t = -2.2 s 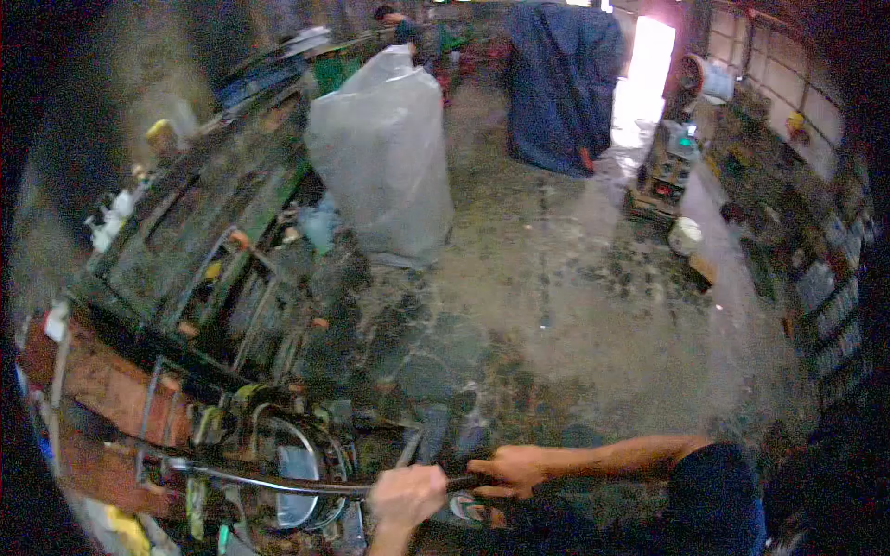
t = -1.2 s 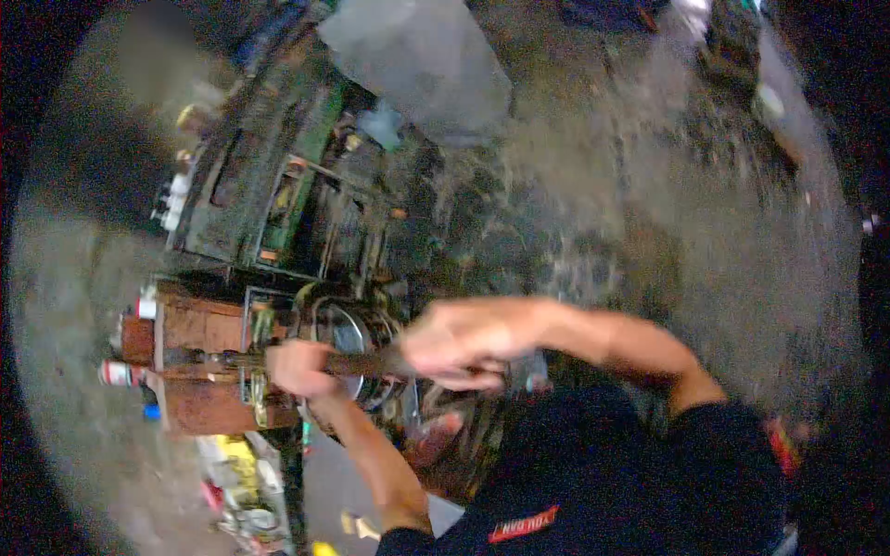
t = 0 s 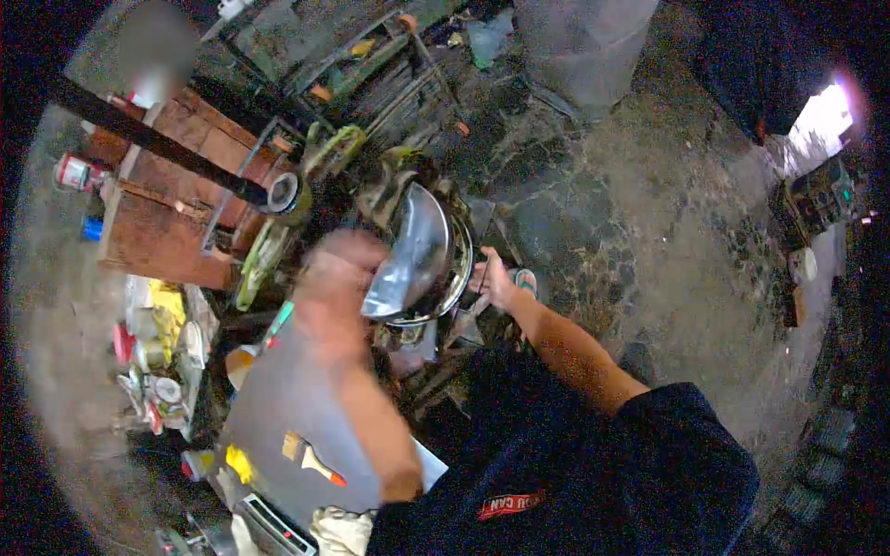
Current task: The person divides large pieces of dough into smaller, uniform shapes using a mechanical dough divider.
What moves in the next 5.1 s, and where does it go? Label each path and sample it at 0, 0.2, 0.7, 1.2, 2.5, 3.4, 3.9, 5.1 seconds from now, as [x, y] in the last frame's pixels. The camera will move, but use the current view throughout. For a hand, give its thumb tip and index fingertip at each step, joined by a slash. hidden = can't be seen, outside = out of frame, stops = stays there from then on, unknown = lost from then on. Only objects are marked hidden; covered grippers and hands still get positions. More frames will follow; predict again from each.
round metal pan with handle: [431, 264] [443, 272] [658, 322] [724, 390] [646, 348] [528, 487] [514, 526] [494, 551]
round dough cut into segments: [453, 271] [463, 279] [658, 323] [722, 392] [643, 351] hidden hidden [509, 525]
left hand: [304, 295]/[350, 251] [440, 348]/[467, 340] [622, 281]/[621, 284] [740, 321]/[734, 328] [695, 295]/[690, 327] [582, 480]/[551, 471] [565, 504]/[543, 497] [601, 480]/[579, 475]
right hand: [485, 245]/[473, 265] [504, 265]/[498, 276] [714, 354]/[696, 358] [717, 462]/[703, 458] [583, 432]/[573, 409] [576, 450]/[561, 453] [560, 485]/[548, 489] [503, 535]/[489, 533]

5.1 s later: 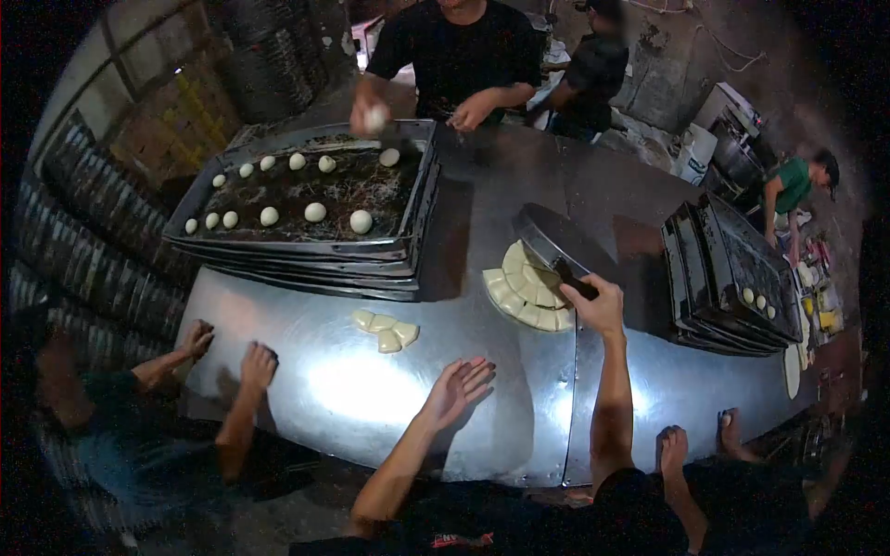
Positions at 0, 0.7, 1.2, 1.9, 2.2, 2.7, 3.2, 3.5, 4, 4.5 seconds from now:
round metal pan with handle: [563, 250] [593, 211] [662, 300] outside outside outside [784, 521] [806, 455] [806, 391] [805, 396]
left hand: [459, 360]/[484, 360] [448, 373]/[474, 371] [416, 414]/[445, 407] [464, 523]/[489, 522] outside outside [779, 499]/[774, 502] [809, 446]/[802, 444] [796, 396]/[792, 395] [840, 352]/[838, 344]
right hand: [567, 287]/[580, 285] [604, 248]/[608, 256] [695, 322]/[686, 322] outside outside unknown

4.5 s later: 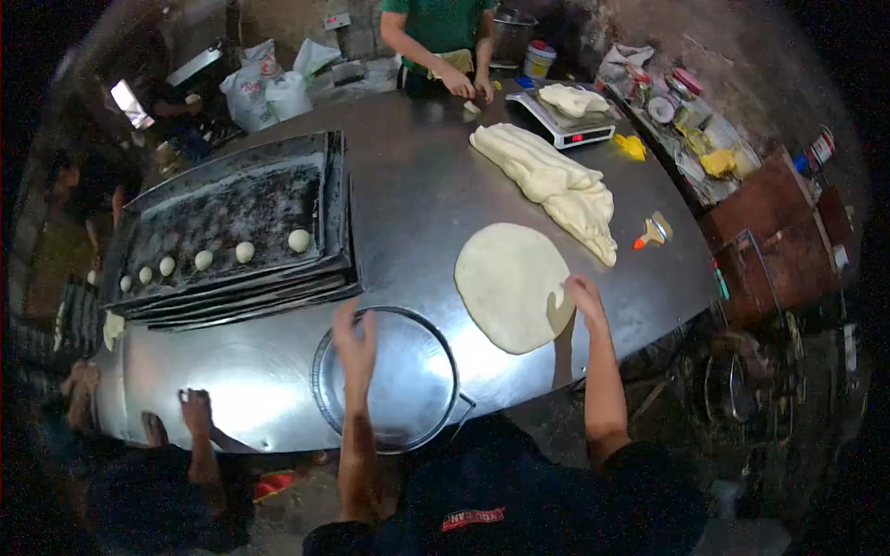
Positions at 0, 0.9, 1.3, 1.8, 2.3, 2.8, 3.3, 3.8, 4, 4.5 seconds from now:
flat round slab of dough: [513, 286] [522, 282] [438, 293] [355, 390] [382, 397] [380, 404] [372, 388] [367, 375] [368, 377] [376, 386]
left hand: [372, 315]/[357, 300] [493, 282]/[483, 264] [379, 375]/[339, 310] [287, 429]/[268, 396] [330, 398]/[314, 396] [340, 392]/[311, 379] [342, 378]/[313, 360] [338, 382]/[305, 377] [342, 386]/[304, 379] [350, 386]/[320, 367]
right hand: [565, 281]/[562, 284] [569, 261]/[548, 248] [548, 295]/[506, 234] [394, 346]/[377, 327] [386, 361]/[385, 348] [355, 370]/[355, 351] [323, 377]/[313, 348] [314, 363]/[313, 345] [306, 382]/[303, 358] [304, 365]/[314, 339]

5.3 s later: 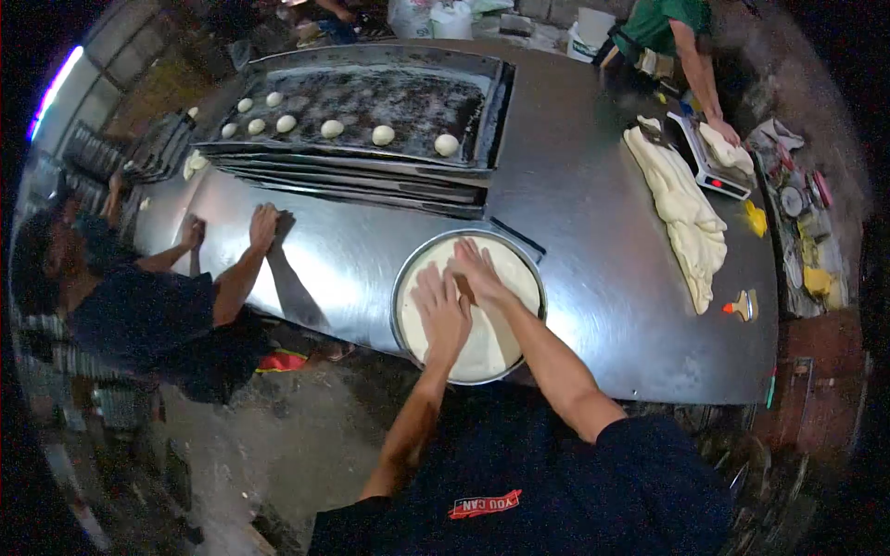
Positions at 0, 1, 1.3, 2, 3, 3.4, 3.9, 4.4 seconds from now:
round metal pan with handle: [469, 306] [469, 306] [469, 306] [469, 306] [469, 306] [467, 292] [522, 335] [605, 440]
flat round slab of dough: [469, 307] [467, 311] [470, 308] [465, 310] [464, 297] [469, 294] [520, 332] [604, 439]
left hand: [460, 298]/[436, 275] [503, 326]/[494, 290] [529, 347]/[536, 320] [519, 357]/[529, 331] [451, 298]/[422, 275] [465, 302]/[429, 283] [449, 393]/[453, 397] [557, 438]/[565, 430]
right hand: [452, 262]/[464, 240] [492, 282]/[507, 261] [408, 336]/[402, 305] [462, 272]/[461, 252] [495, 251]/[487, 247] [554, 278]/[551, 266] [566, 409]/[585, 398] [619, 506]/[610, 509]

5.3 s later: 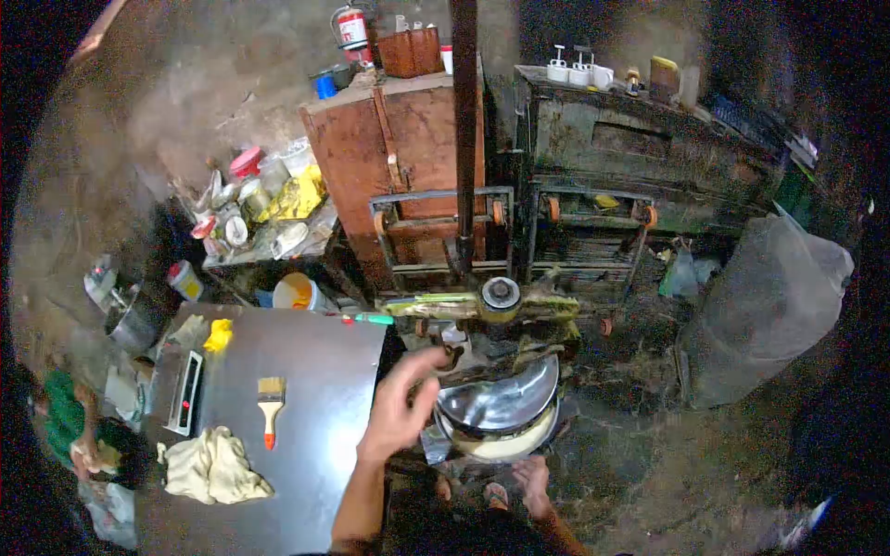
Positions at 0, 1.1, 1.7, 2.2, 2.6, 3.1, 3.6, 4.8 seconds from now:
long metal dough divider lever: [464, 132] [598, 418] [552, 527] [548, 507] [542, 493] [520, 488] [510, 468] [392, 71]
left hand: [437, 384]/[437, 359] outside/[745, 535] outside outside [410, 288]/[413, 270] [553, 488]/[563, 451] outside outside

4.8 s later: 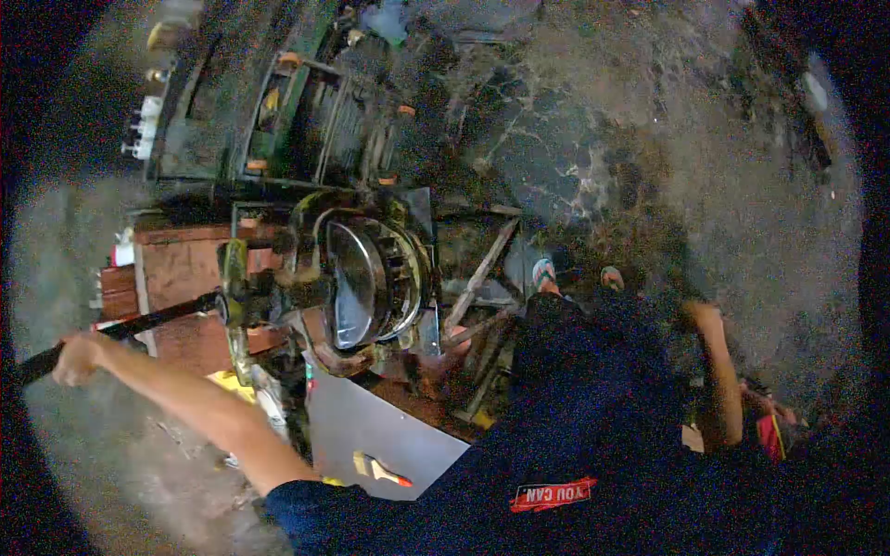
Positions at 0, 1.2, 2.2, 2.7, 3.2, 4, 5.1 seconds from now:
long metal dough divider lever: [118, 331] [139, 315] hidden hidden hidden hidden hidden
round metal pan with handle: [392, 285] [526, 252] [643, 272] [609, 320] [555, 348] outside [702, 545]
flat round slab of dough: hidden [525, 252] [645, 275] [608, 322] [555, 348] hidden hidden
left hand: [59, 342]/[64, 377] [453, 274]/[472, 262] [579, 196]/[607, 206] [560, 233]/[586, 235] [523, 259]/[555, 261] [634, 529]/[601, 518] [753, 484]/[725, 503]
right hand: [679, 307]/[680, 307] [616, 215]/[616, 227] [699, 382]/[674, 381] [644, 428]/[634, 412] [576, 463]/[563, 447] [510, 548]/[495, 551] [721, 480]/[709, 482]

